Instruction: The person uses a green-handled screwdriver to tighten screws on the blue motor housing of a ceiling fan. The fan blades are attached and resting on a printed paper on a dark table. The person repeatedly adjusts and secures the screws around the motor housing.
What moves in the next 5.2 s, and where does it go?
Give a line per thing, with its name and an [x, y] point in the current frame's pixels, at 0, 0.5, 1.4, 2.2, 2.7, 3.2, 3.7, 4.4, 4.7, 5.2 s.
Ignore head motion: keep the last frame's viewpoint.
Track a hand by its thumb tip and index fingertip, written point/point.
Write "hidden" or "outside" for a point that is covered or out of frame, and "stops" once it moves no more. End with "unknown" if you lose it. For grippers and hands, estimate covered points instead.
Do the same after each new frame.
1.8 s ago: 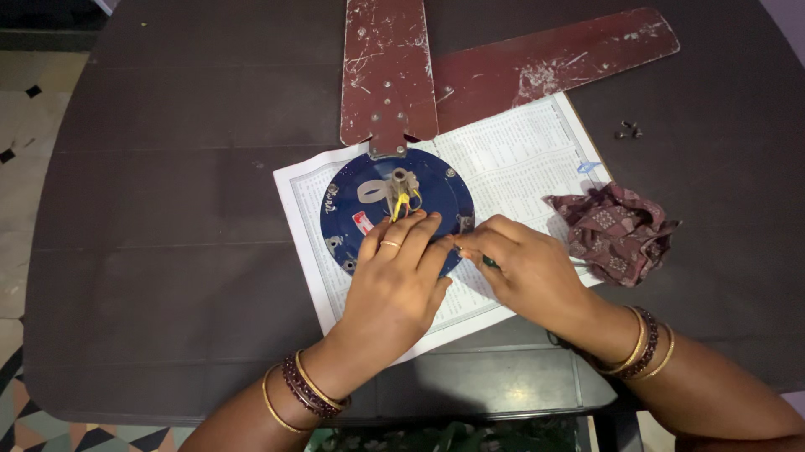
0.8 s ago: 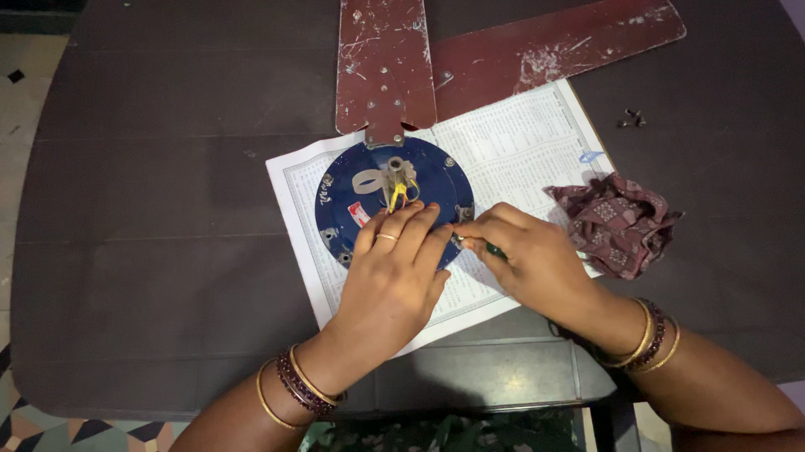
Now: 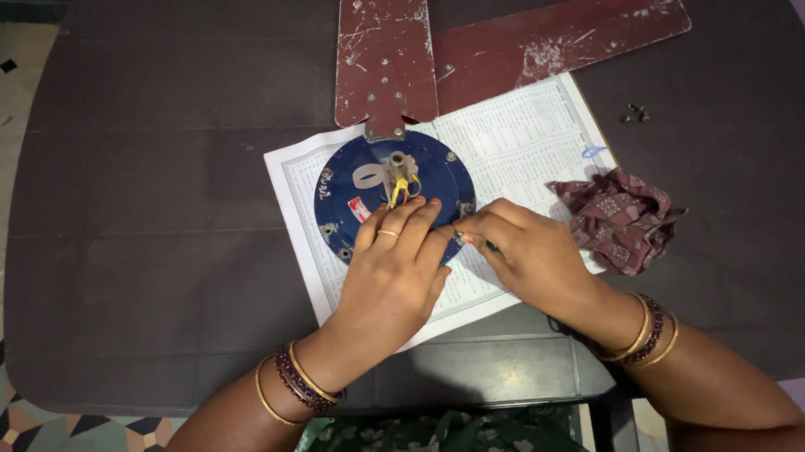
green-handled screwdriver: [492, 246] [500, 245] [648, 198] [611, 169] [515, 253] [529, 250] [542, 216] [496, 244] [494, 245] [522, 239]
small metal screw: [458, 235] [462, 231] hidden hidden [475, 232] [476, 233] hidden hidden hidden hidden
left hand: [446, 275]/[447, 228] [445, 273]/[449, 229] [482, 290]/[498, 245] [470, 235]/[454, 225] [470, 240]/[462, 230] [473, 243]/[472, 227] [451, 236]/[446, 230] [444, 264]/[459, 233] [448, 270]/[463, 235] [453, 264]/[457, 234]
right hand: [466, 241]/[459, 230] [469, 244]/[458, 219] [653, 150]/[635, 152] [570, 176]/[566, 155] [482, 251]/[482, 223] [486, 245]/[487, 227] [507, 217]/[502, 209] [495, 257]/[485, 239] [496, 256]/[490, 237] [491, 250]/[486, 234]

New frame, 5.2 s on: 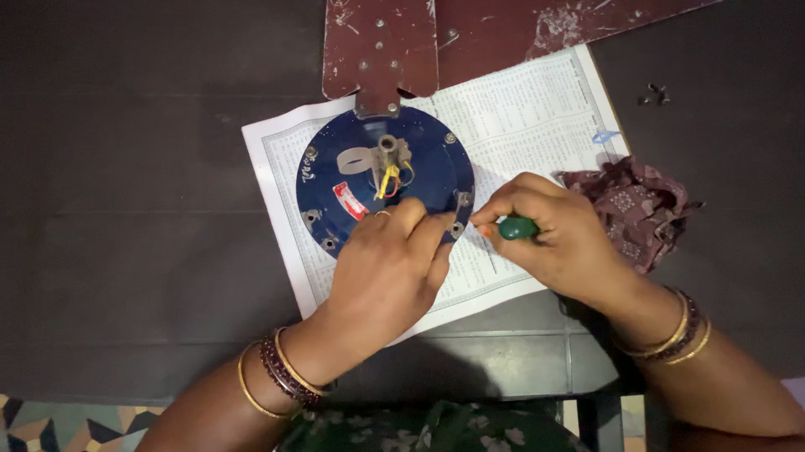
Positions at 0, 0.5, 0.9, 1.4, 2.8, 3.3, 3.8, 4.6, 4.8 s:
green-handled screwdriver: [518, 229] [507, 242] [496, 259] [480, 272] [498, 237] [494, 239] [490, 247] [487, 250] [482, 260]
small metal screw: hidden [465, 222] hidden hidden [456, 226] [452, 232] hidden hidden hidden
left hand: [444, 253]/[449, 221] [442, 253]/[436, 257] [441, 255]/[443, 247] [440, 256]/[435, 254] [447, 231]/[448, 224] [445, 241]/[446, 232] [441, 242]/[449, 229] [441, 241]/[438, 239] [441, 239]/[438, 239]
right hand: [485, 239]/[481, 221] [474, 234]/[474, 210] [479, 240]/[468, 217] [484, 248]/[462, 229] [469, 236]/[465, 217] [463, 241]/[463, 224] [463, 242]/[462, 227] [462, 248]/[457, 235] [471, 248]/[451, 237]

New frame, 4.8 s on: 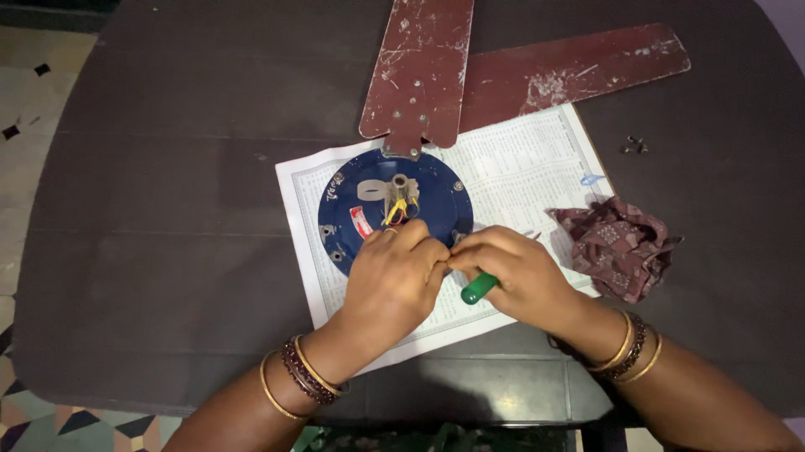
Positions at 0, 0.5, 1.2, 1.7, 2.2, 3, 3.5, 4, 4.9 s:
green-handled screwdriver: [482, 286] [476, 300] [540, 274] [625, 230] [582, 238] [545, 239] [538, 240] [538, 244] [566, 224]
left hand: [444, 264]/[441, 263] [446, 271]/[440, 269] [446, 276]/[450, 267] [444, 278]/[444, 268] [440, 277]/[444, 264] [441, 276]/[442, 265] [440, 274]/[441, 263] [433, 279]/[444, 256] [487, 259]/[483, 248]
right hand: [471, 275]/[453, 263] [479, 283]/[460, 271] [493, 258]/[491, 239] [573, 219]/[579, 220] [548, 257]/[558, 224] [516, 264]/[534, 215] [507, 265]/[524, 215] [507, 268]/[529, 181] [550, 246]/[572, 198]

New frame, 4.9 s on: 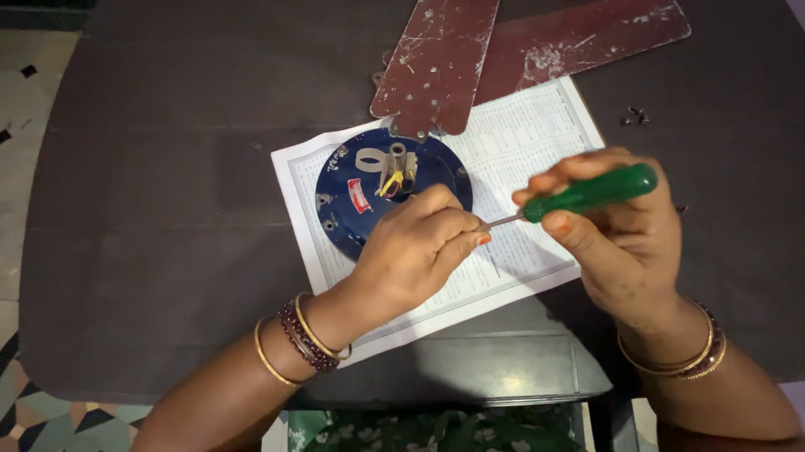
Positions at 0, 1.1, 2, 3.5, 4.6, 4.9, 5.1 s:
green-handled screwdriver: [566, 200] [474, 224] [483, 225] [491, 231] [478, 253] stops
left hand: [487, 239]/[482, 230] [437, 260]/[433, 251] [440, 262]/[446, 237] [449, 258]/[441, 240] [441, 255]/[451, 235] [449, 255]/[441, 256] [451, 251]/[442, 250]
right hand: [550, 223]/[571, 173] [465, 248]/[471, 234] [467, 242]/[470, 235] [472, 233]/[468, 225] [468, 251]/[464, 221] [482, 259]/[463, 211] [479, 257]/[455, 220]

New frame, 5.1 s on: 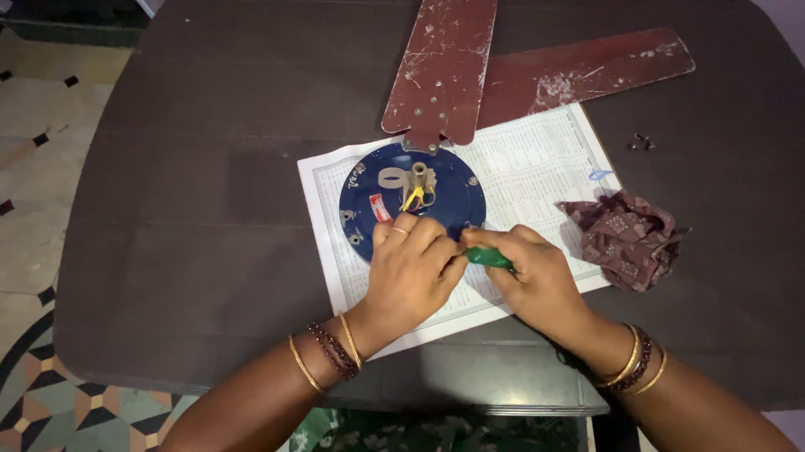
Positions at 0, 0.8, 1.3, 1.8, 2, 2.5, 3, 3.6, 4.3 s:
green-handled screwdriver: [491, 257] [575, 214] [607, 219] [587, 230] [583, 232] [569, 233] [566, 237] [540, 229] [520, 226]
right hand: [491, 265]/[469, 229] [546, 221]/[539, 203] [569, 238]/[565, 206] [542, 247]/[534, 226] [541, 250]/[537, 236] [528, 251]/[523, 238] [526, 254]/[520, 242] [504, 250]/[494, 227] [504, 254]/[525, 176]

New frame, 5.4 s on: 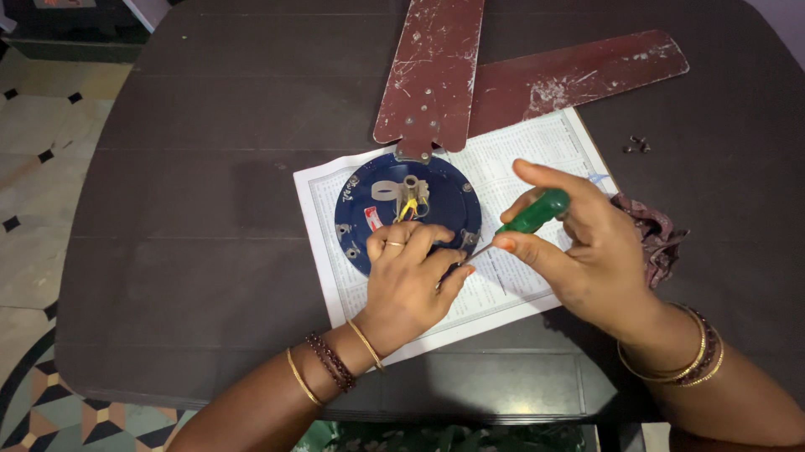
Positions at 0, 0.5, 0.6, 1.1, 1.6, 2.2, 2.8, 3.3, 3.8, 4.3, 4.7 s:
green-handled screwdriver: [523, 222] [518, 223] [503, 225] [609, 184] [489, 260] [479, 259] [494, 258] [491, 258] [494, 237] [492, 228] [491, 228]
left hand: [468, 273]/[459, 258] [470, 273]/[457, 258] [468, 274]/[457, 259] [462, 273]/[456, 256] [438, 258]/[445, 239] [433, 261]/[440, 246] [434, 257]/[438, 253] [445, 262]/[446, 249] [456, 271]/[452, 259] [451, 267]/[451, 262] [453, 267]/[449, 265]
right hand: [504, 244]/[517, 173] [511, 245]/[526, 164] [502, 246]/[509, 171] [594, 192]/[661, 120] [483, 277]/[466, 261] [464, 277]/[459, 261] [466, 272]/[456, 254] [461, 269]/[458, 249] [479, 257]/[475, 246] [477, 246]/[471, 233] [475, 245]/[468, 232]

